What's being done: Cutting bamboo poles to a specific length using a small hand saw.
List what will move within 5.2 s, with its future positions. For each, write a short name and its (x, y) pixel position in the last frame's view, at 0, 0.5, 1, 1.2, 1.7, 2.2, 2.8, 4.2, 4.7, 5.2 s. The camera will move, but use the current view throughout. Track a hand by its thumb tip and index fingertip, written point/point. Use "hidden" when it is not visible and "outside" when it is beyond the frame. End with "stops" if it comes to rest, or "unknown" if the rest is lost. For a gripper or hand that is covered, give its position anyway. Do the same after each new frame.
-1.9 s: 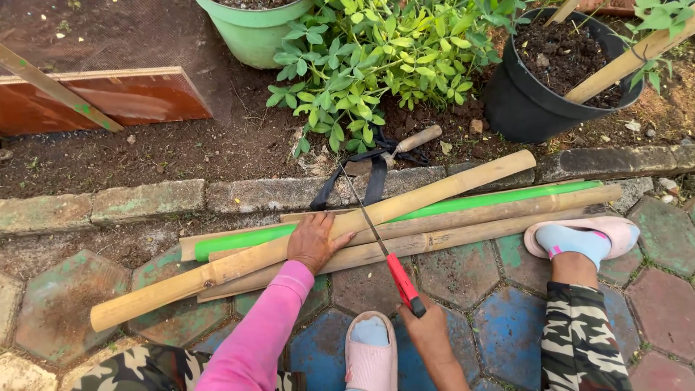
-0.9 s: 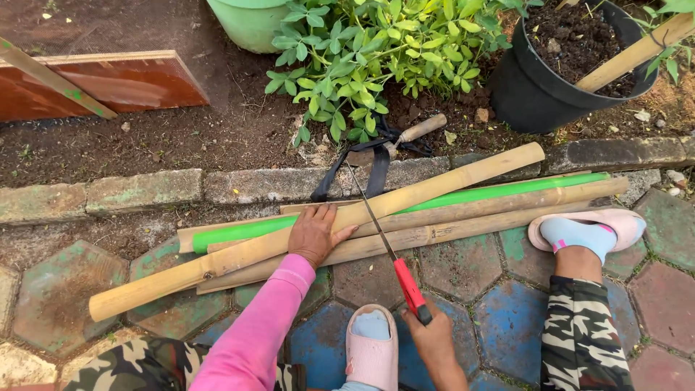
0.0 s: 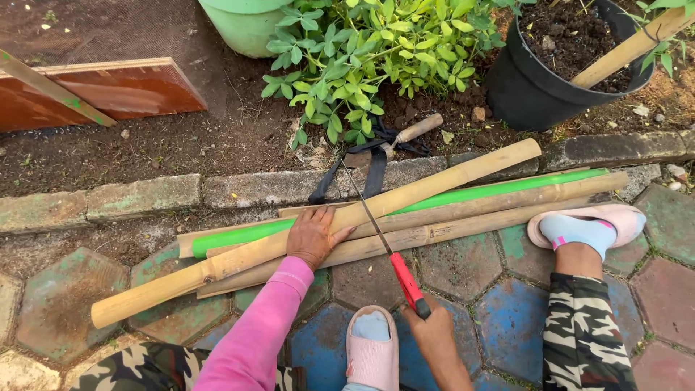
hand saw with red handle: (392, 256) (372, 213) (381, 229) (370, 210) (381, 227) (392, 257) (403, 263) (397, 262) (398, 264) (398, 257)
right hand: (399, 303)/(407, 295) (380, 259)/(390, 257) (392, 285)/(402, 283) (380, 266)/(390, 265) (387, 281)/(398, 277) (398, 310)/(408, 309) (415, 318)/(423, 316) (409, 317)/(416, 308) (409, 315)/(417, 308) (407, 306)/(415, 303)

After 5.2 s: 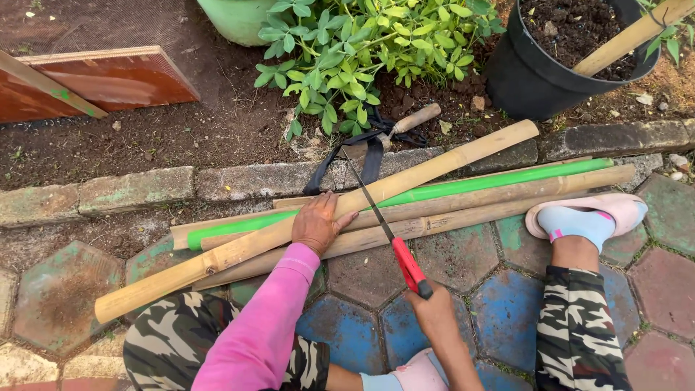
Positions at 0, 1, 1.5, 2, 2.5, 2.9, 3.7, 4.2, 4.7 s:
hand saw with red handle: (394, 240) (389, 238) (383, 233) (373, 220) (371, 218) (370, 221) (380, 237) (372, 221) (369, 219)
left hand: (355, 216)/(333, 194) (358, 228)/(339, 198) (357, 227)/(340, 201) (356, 231)/(340, 207) (355, 231)/(339, 207) stops
right hand: (402, 287)/(410, 285) (397, 292)/(404, 288) (391, 290)/(399, 291) (385, 274)/(394, 275) (382, 274)/(392, 274) (383, 277)/(393, 279) (390, 294)/(399, 293) (385, 277)/(395, 280) (380, 271)/(390, 272)

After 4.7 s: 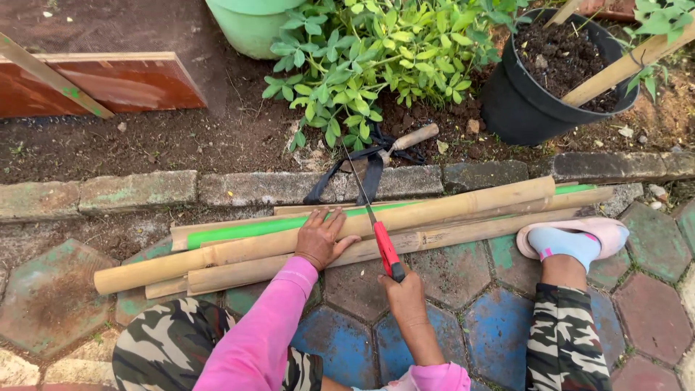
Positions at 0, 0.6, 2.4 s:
hand saw with red handle: (376, 224) (389, 249) (427, 261)
long yellowish bamboo pole: (325, 232) (335, 241) (386, 205)
left hand: (357, 235)/(341, 209) (359, 244)/(347, 219) (305, 198)/(306, 194)
right hand: (381, 277)/(391, 279) (384, 295)/(395, 292) (521, 360)/(527, 338)

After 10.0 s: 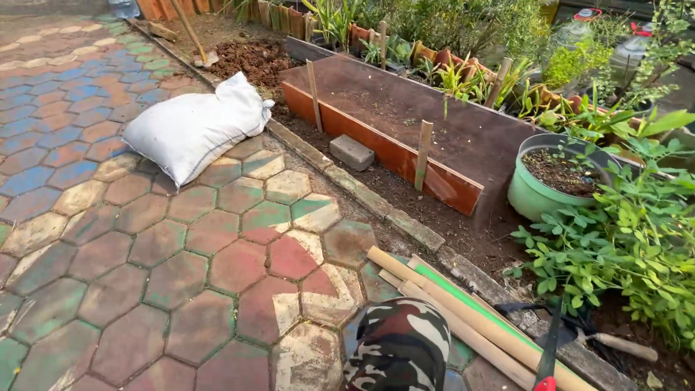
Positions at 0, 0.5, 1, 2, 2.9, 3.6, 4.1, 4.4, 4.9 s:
hand saw with red handle: (542, 360) (540, 371) (537, 381) outside outside outside outside outside outside
long yellowish bamboo pole: (483, 331) (483, 331) (521, 342) (492, 351) (475, 338) (488, 330) (488, 328) (485, 329) (492, 333)

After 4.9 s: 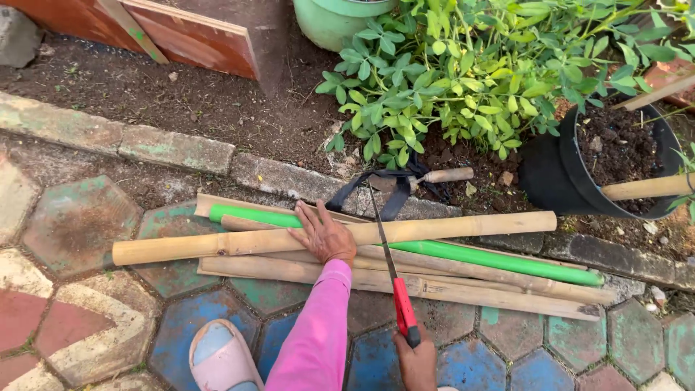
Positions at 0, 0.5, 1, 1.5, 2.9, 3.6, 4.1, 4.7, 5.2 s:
hand saw with red handle: (396, 279) (398, 296) (396, 300) (393, 289) (397, 295) (394, 272) (394, 273) (394, 277) (406, 347)
long yellowish bamboo pole: (335, 236) (330, 235) (328, 230) (327, 236) (327, 229) (324, 227) (345, 227) (357, 281) (357, 281)
left hand: (332, 219)/(316, 198) (333, 217)/(317, 196) (331, 220)/(317, 198) (331, 219)/(320, 197) (330, 214)/(319, 189) (339, 214)/(326, 197) (337, 240)/(337, 220) (380, 292)/(381, 243) outside/(428, 361)
right hand: (393, 327)/(402, 323) (395, 339)/(403, 333) (391, 341)/(398, 337) (388, 329)/(394, 324) (394, 343)/(401, 337) (396, 325)/(400, 322) (395, 327)/(402, 328) (391, 323)/(394, 317) (417, 335)/(414, 313)

